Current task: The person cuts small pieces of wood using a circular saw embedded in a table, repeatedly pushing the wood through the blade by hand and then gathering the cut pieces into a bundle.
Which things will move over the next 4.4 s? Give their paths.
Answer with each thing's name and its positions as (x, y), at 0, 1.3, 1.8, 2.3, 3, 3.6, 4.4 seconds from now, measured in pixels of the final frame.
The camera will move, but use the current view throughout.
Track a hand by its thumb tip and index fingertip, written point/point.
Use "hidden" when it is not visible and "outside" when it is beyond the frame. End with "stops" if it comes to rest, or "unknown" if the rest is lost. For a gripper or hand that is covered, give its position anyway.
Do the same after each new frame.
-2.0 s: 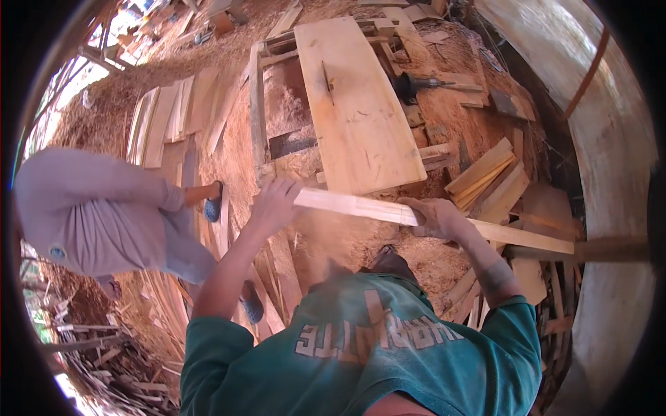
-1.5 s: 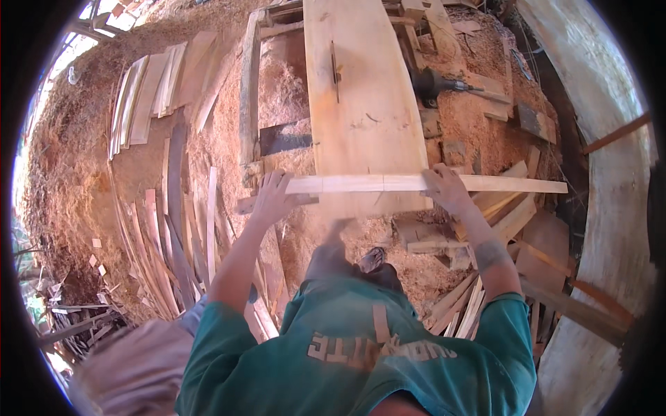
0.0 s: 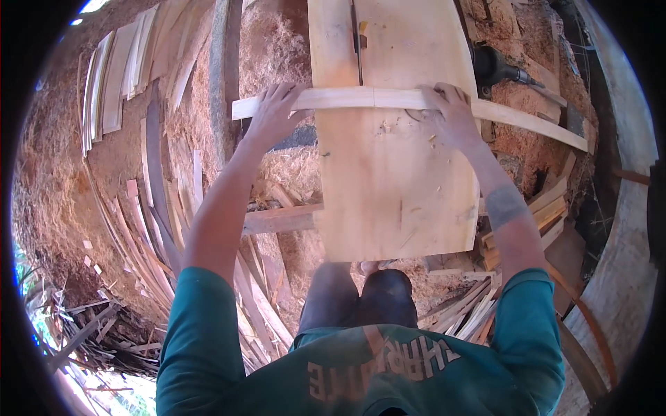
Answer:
long pale wood strip: (416, 100) (404, 87) (405, 83) (405, 77) (478, 84) (427, 230) (375, 225)
short pale wood piece: hidden hidden hidden hidden (284, 75) (319, 154) (355, 115)
left hand: (306, 114)/(303, 87) (299, 104)/(296, 79) (298, 99)/(296, 75) (295, 94)/(295, 69) (288, 84)/(286, 63) (332, 164)/(324, 139) (316, 135)/(313, 108)
right hand: (424, 111)/(422, 88) (415, 100)/(411, 78) (414, 96)/(411, 75) (412, 90)/(408, 68) (410, 80)/(404, 61) (329, 216)/(319, 197) (408, 122)/(403, 101)

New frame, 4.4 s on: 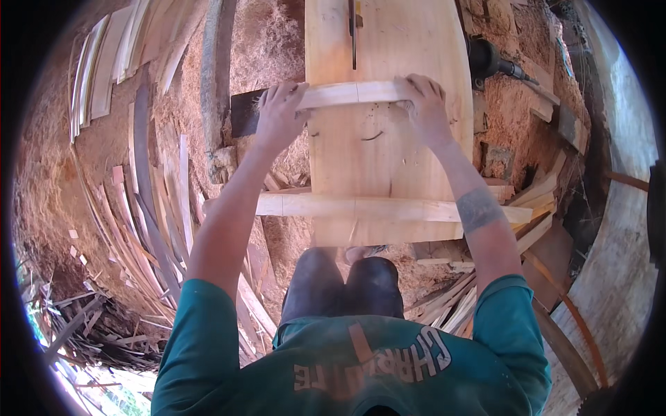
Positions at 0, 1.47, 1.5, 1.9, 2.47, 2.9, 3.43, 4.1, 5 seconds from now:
long pale wood strip: (369, 208) (369, 208) (369, 208) (369, 208) (369, 208) (369, 208) (369, 208) (386, 192) (348, 86)
short pale wood piece: (349, 94) (350, 66) (350, 66) (349, 60) (307, 54) (270, 206) (286, 223) (294, 237) (294, 237)
small pale wood block: hidden hidden hidden hidden (405, 55) (370, 133) (276, 243) hidden hidden
left hand: (308, 113)/(306, 86) (308, 75)/(305, 52) (309, 75)/(306, 52) (308, 68)/(306, 46) (292, 67)/(283, 50) (282, 245)/(277, 233) (295, 272)/(299, 264) (287, 233)/(256, 211) (273, 102)/(277, 73)
right hand: (402, 103)/(399, 82) (398, 74)/(396, 55) (399, 73)/(397, 54) (398, 66)/(394, 47) (413, 72)/(413, 52) (385, 143)/(381, 119) (301, 265)/(293, 238) (425, 209)/(426, 186) (417, 102)/(422, 80)

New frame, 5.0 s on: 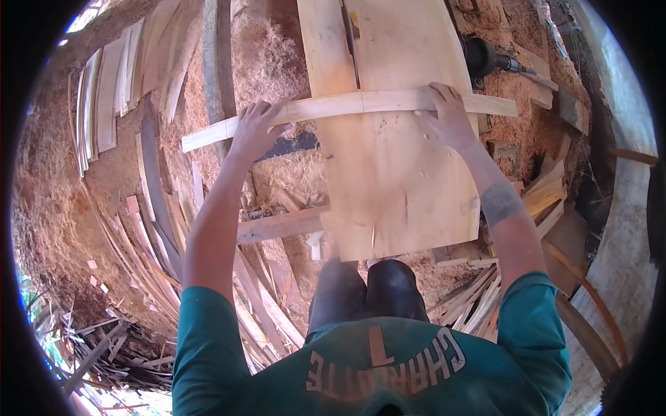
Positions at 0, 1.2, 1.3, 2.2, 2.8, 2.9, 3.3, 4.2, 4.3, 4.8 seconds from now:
long pale wood strip: (354, 103) (351, 82) (352, 82) (435, 64) (412, 207) stops
medium pale wood piece: hidden hidden hidden (263, 77) (307, 149) (305, 131) (316, 99) (323, 88) (321, 88) (321, 80)
left hand: (282, 125)/(283, 97) (286, 108)/(284, 80) (286, 107)/(283, 79) (282, 85)/(279, 60) (326, 153)/(316, 126) (336, 136)/(328, 108) (290, 118)/(283, 93) (291, 103)/(288, 81) (293, 103)/(291, 79) (291, 96)/(287, 73)
right hand: (421, 111)/(424, 88) (409, 90)/(408, 70) (407, 89)/(407, 69) (405, 69)/(404, 52) (388, 180)/(394, 149) (390, 133)/(388, 107) (403, 98)/(401, 80) (407, 92)/(406, 73) (407, 91)/(405, 73) (406, 83)/(402, 62)

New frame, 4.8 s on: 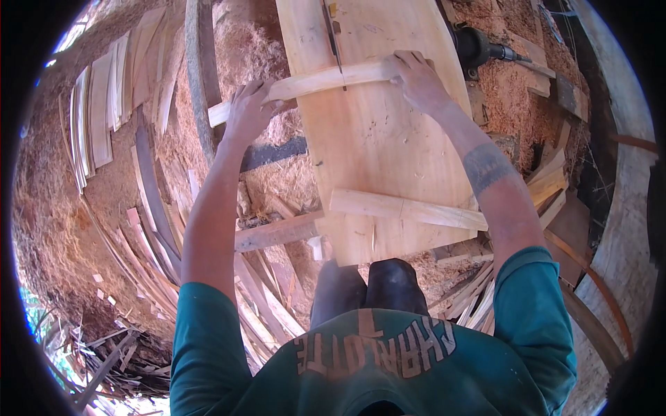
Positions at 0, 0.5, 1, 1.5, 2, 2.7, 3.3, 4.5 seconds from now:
medium pale wood piece: (307, 84) (272, 75) (326, 134) (342, 99) (344, 88) (343, 81) (341, 72) (302, 276)
small pale wood block: hidden (373, 54) (390, 189) (390, 189) (390, 189) (390, 189) (390, 189) (314, 285)
left hand: (277, 102)/(272, 80) (269, 86)/(265, 64) (334, 148)/(329, 123) (296, 125)/(291, 97) (299, 109)/(293, 84) (297, 104)/(294, 79) (297, 94)/(292, 71) (318, 281)/(324, 264)
right hand: (395, 80)/(389, 58) (389, 63)/(387, 46) (397, 170)/(401, 136) (398, 101)/(397, 79) (399, 93)/(399, 71) (397, 86)/(395, 66) (394, 76)/(393, 57) (331, 294)/(327, 270)

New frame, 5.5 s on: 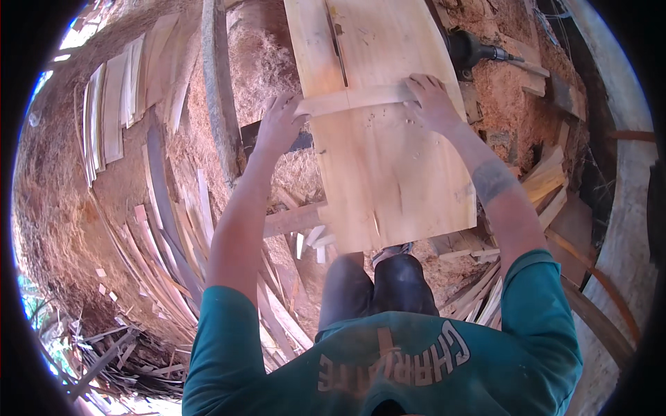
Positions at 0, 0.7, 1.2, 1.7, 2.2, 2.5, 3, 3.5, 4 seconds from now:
long pale wood strip: (366, 97) (363, 82) (362, 78) (359, 69) (397, 64) (381, 132) (364, 116) (345, 89) (344, 85)
left hand: (307, 120)/(300, 97) (305, 105)/(300, 85) (304, 101)/(303, 82) (302, 92)/(301, 74) (291, 106)/(292, 92) (294, 298)/(286, 283) (322, 150)/(309, 122) (313, 107)/(306, 86) (312, 104)/(306, 84)
right hand: (408, 102)/(406, 82) (396, 90)/(394, 72) (396, 85)/(393, 68) (394, 78)/(391, 60) (403, 76)/(402, 59) (376, 142)/(378, 121) (391, 125)/(393, 100) (384, 96)/(382, 75) (383, 92)/(381, 70)

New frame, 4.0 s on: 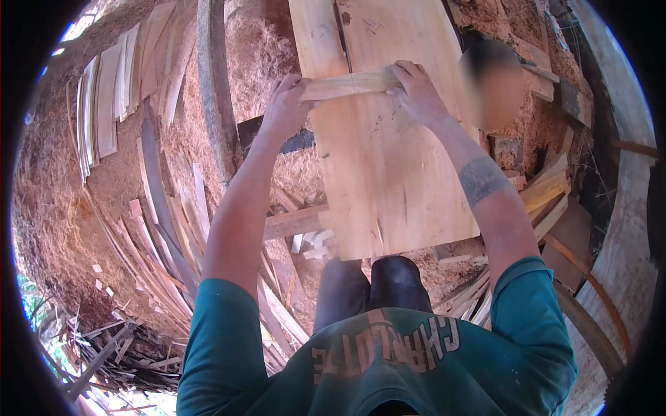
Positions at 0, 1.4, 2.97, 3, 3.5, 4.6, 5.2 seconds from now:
long pale wood strip: (351, 84) (386, 50) hidden hidden hidden hidden hidden
bundle of orange wood slats: (543, 190) (543, 190) (543, 226) (544, 228) (526, 263) (517, 253) (499, 262)
left hand: (315, 102)/(308, 81) (306, 75)/(300, 57) (507, 227)/(501, 205) (509, 230)/(500, 214) (469, 270)/(464, 250) (469, 283)/(463, 248) (390, 279)/(400, 250)
right hand: (391, 91)/(390, 68) (392, 61)/(394, 39) (504, 228)/(502, 228) (505, 227)/(501, 226) (489, 242)/(480, 231) (494, 255)/(481, 239) (529, 238)/(516, 217)

